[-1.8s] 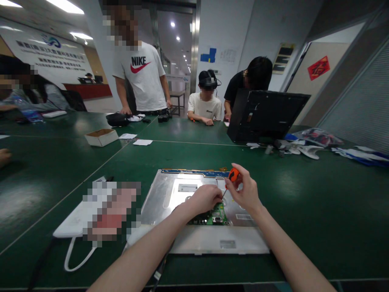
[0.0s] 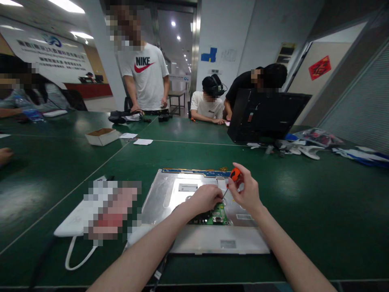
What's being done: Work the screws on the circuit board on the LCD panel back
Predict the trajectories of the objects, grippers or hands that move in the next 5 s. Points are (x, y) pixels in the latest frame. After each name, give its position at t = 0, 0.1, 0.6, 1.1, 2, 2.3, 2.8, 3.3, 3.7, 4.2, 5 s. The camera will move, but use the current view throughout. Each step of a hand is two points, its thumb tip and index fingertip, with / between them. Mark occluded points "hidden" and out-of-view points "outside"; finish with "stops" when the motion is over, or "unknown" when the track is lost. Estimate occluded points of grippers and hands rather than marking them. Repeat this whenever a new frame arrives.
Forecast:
right hand: (230, 180)/(233, 165) (229, 180)/(233, 165) (230, 180)/(232, 164) (227, 180)/(232, 167) (228, 180)/(232, 166) (229, 180)/(233, 166) (230, 180)/(233, 164) (227, 180)/(232, 166) (230, 179)/(233, 166) (228, 179)/(232, 168) (225, 171)/(231, 174)

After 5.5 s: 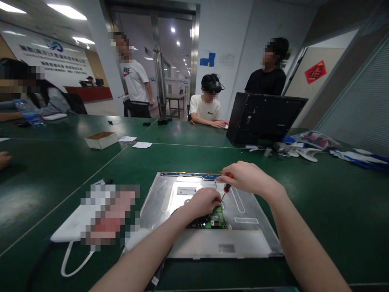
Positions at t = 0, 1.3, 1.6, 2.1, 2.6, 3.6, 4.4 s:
right hand: (219, 178)/(228, 184) (219, 177)/(227, 184) (230, 185)/(223, 179) (220, 178)/(220, 178) (217, 183)/(222, 179) (218, 175)/(228, 181) (220, 178)/(225, 181)

